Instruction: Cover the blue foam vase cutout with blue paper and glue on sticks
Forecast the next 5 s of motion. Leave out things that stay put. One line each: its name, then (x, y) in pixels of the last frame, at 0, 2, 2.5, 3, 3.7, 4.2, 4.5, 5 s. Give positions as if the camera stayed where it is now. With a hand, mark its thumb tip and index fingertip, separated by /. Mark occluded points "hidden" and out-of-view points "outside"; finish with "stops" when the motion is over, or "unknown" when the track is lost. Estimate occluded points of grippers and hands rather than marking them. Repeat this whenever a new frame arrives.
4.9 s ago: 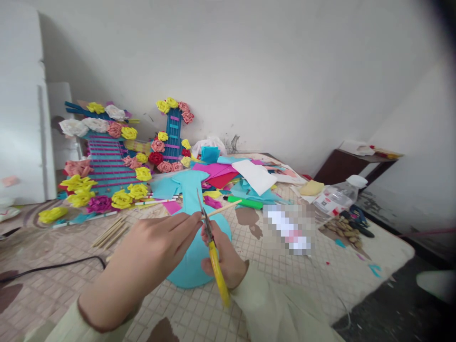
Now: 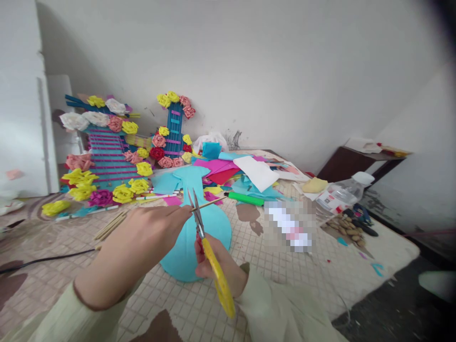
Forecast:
scissors with yellow and red handles: (203, 235) (210, 226) (184, 221) (184, 219) (186, 239) (190, 235) (194, 239) (198, 226)
long wooden stick: hidden (174, 201) (150, 200) (152, 199) (161, 236) (153, 223) (155, 225) (169, 204)
right hand: (187, 269)/(200, 255) (193, 235)/(197, 236) (180, 248)/(178, 236) (181, 238)/(182, 233) (172, 271)/(185, 225) (174, 272)/(187, 223) (175, 265)/(183, 228) (182, 248)/(183, 232)

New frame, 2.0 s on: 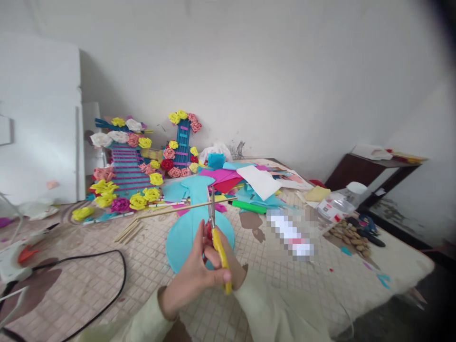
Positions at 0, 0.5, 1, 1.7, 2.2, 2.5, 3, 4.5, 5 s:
scissors with yellow and red handles: (214, 231) (192, 226) (192, 224) (194, 243) (197, 239) (200, 242) (204, 231) (203, 236) (204, 236)
long wooden stick: (184, 208) (164, 208) (165, 207) (174, 238) (167, 227) (168, 229) (181, 211) (191, 216) (190, 217)
right hand: (199, 239)/(203, 239) (188, 251)/(187, 240) (190, 241)/(190, 237) (182, 270)/(193, 230) (183, 271)/(194, 228) (185, 264)/(191, 232) (191, 250)/(190, 237) (192, 258)/(200, 245) (196, 261)/(200, 245)

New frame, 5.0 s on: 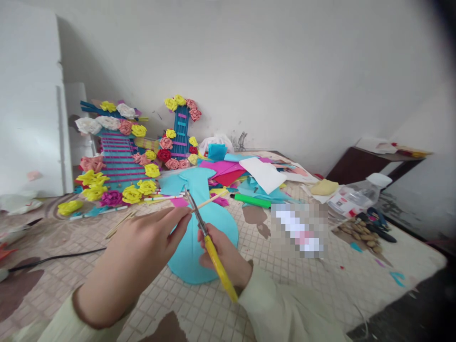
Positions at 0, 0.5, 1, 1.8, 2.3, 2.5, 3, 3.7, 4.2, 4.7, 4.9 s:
scissors with yellow and red handles: (205, 234) (204, 236) (205, 236) (203, 241) (204, 241) (204, 241) (204, 243) (231, 214) (253, 217) (255, 221) (259, 228)
long wooden stick: (190, 212) (190, 214) (189, 212) (188, 217) (187, 218) (187, 220) (188, 216) (178, 203) (181, 210) (188, 217) (192, 225)
left hand: (190, 221)/(189, 218) (191, 224)/(192, 222) (188, 221)/(190, 217) (185, 225)/(183, 242) (185, 224)/(183, 238) (188, 226)/(184, 232) (187, 226)/(186, 227) (173, 211)/(182, 202) (185, 212)/(188, 206) (189, 219)/(190, 222) (191, 227)/(195, 234)
right hand: (197, 263)/(200, 244) (187, 263)/(198, 246) (196, 264)/(202, 248) (183, 268)/(197, 248) (185, 269)/(193, 246) (185, 271)/(194, 249) (189, 269)/(192, 255) (222, 228)/(227, 213) (259, 228)/(258, 219) (261, 212)/(261, 208) (224, 218)/(224, 202)

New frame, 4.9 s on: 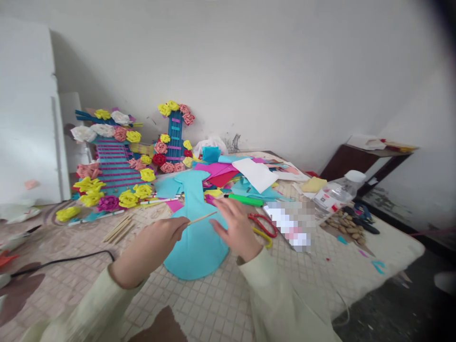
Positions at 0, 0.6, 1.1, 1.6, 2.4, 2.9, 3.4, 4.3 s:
scissors with yellow and red handles: (254, 224) (254, 224) (254, 224) (254, 224) (254, 224) (254, 224) (254, 224) (244, 221)
long wooden stick: (185, 225) (179, 244) (178, 246) (177, 244) (174, 243) (173, 245) (176, 245) (155, 240)
short wooden stick piece: hidden hidden hidden hidden hidden (187, 242) (190, 242) (169, 239)
left hand: (184, 227)/(188, 234) (178, 249)/(186, 246) (175, 251)/(187, 247) (175, 251)/(188, 242) (181, 243)/(190, 234) (184, 243)/(186, 241) (189, 250)/(188, 251) (171, 239)/(169, 244)
right hand: (215, 218)/(215, 202) (192, 241)/(197, 245) (188, 242)/(196, 245) (193, 233)/(196, 240) (186, 242)/(182, 257) (183, 245)/(189, 245) (192, 234)/(191, 244) (250, 231)/(252, 227)

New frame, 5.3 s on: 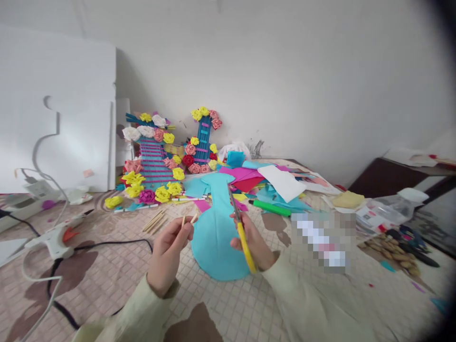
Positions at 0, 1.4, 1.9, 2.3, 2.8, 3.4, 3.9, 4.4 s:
scissors with yellow and red handles: hidden (232, 238) (232, 238) (232, 238) (233, 238) (240, 229) (241, 227) (228, 245)
long wooden stick: (183, 223) (189, 240) (189, 241) (188, 245) (185, 246) (179, 234) (160, 227) hidden
short wooden stick piece: (192, 221) (206, 233) (206, 234) (206, 235) (204, 235) (198, 222) (164, 216) (170, 227)
left hand: (191, 223)/(195, 228) (201, 236)/(212, 231) (201, 236)/(212, 231) (199, 238)/(210, 243) (201, 237)/(207, 244) (193, 226)/(195, 225) (172, 219)/(170, 217) unknown

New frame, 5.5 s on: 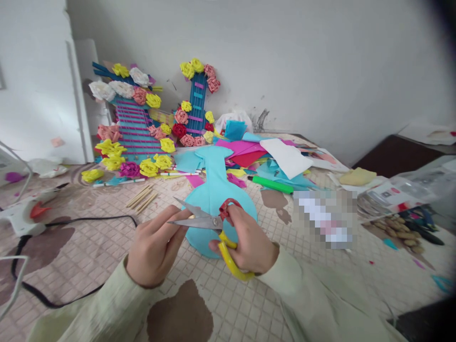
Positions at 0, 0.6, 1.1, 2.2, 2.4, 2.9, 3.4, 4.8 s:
long wooden stick: (182, 222) (184, 223) (184, 223) (184, 223) (188, 222) (186, 222) (187, 224) (190, 228)
left hand: (182, 224)/(196, 215) (183, 223)/(199, 210) (182, 224)/(196, 215) (184, 223)/(199, 219) (186, 224)/(200, 220) (187, 224)/(199, 225) (183, 224)/(203, 222) (186, 228)/(206, 227)
right hand: (210, 241)/(223, 225) (210, 243)/(224, 227) (212, 245)/(224, 230) (220, 234)/(230, 229) (219, 237)/(233, 235) (217, 244)/(231, 235) (219, 241)/(233, 232) (223, 241)/(234, 230)

